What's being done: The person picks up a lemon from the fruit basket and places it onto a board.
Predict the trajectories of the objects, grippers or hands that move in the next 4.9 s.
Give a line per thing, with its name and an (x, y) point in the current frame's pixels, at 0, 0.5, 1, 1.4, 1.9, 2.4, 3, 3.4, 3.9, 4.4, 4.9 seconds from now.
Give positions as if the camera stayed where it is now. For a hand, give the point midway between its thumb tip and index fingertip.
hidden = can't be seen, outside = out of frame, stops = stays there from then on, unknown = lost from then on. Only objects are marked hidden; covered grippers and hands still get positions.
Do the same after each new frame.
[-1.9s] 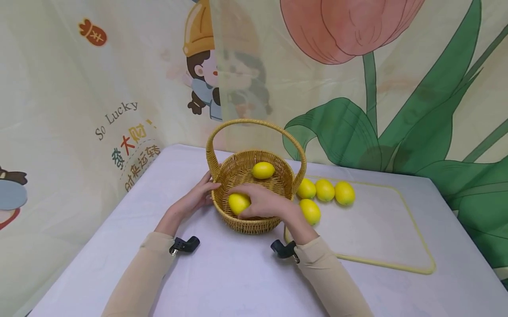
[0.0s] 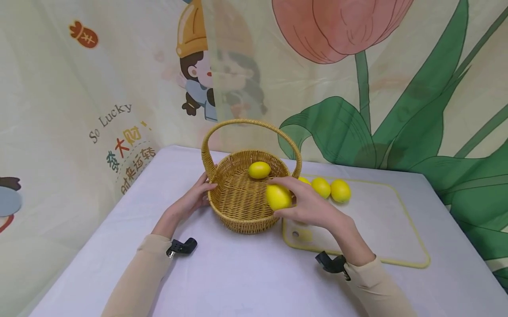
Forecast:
large yellow lemon: (279, 197) (294, 197) (308, 202) (320, 201) (328, 203) (331, 210) stops
right hand: (270, 199) (286, 199) (300, 203) (311, 204) (320, 206) (323, 212) (321, 214) (322, 213) (323, 212) (325, 211) (330, 209)

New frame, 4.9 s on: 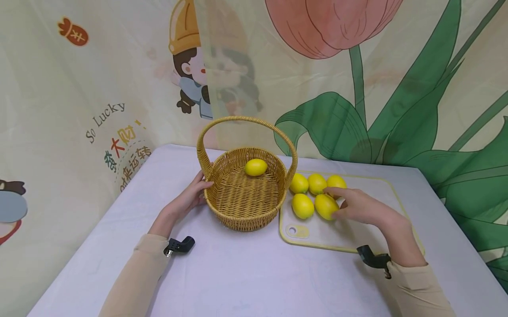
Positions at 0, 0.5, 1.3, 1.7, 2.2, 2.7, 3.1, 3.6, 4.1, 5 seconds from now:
right hand: (326, 205) (329, 202) (320, 201) (312, 201) (292, 201) (268, 193) (257, 188) (249, 180) (247, 174) (248, 170)

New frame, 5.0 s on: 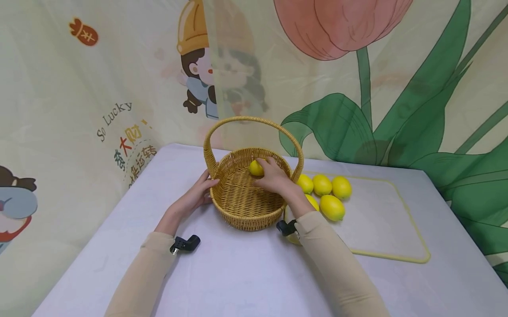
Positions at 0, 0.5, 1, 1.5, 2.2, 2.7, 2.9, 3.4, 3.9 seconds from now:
small yellow lemon: (258, 167) (257, 169) (256, 176) (256, 179) (251, 183) (251, 187) (254, 187) (267, 191) (282, 196)
right hand: (253, 170) (253, 170) (250, 175) (250, 181) (246, 186) (246, 189) (249, 190) (262, 194) (278, 200)

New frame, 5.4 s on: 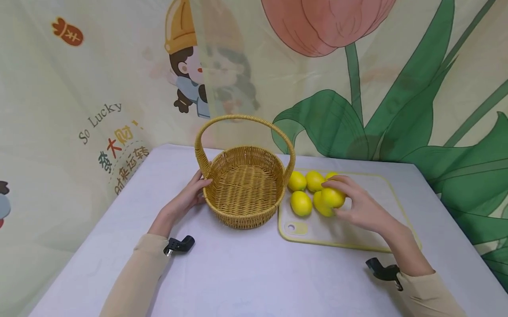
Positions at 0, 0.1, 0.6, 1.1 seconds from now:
small yellow lemon: (333, 196) (336, 196) (350, 202) (351, 209)
right hand: (328, 199) (330, 199) (345, 205) (347, 212)

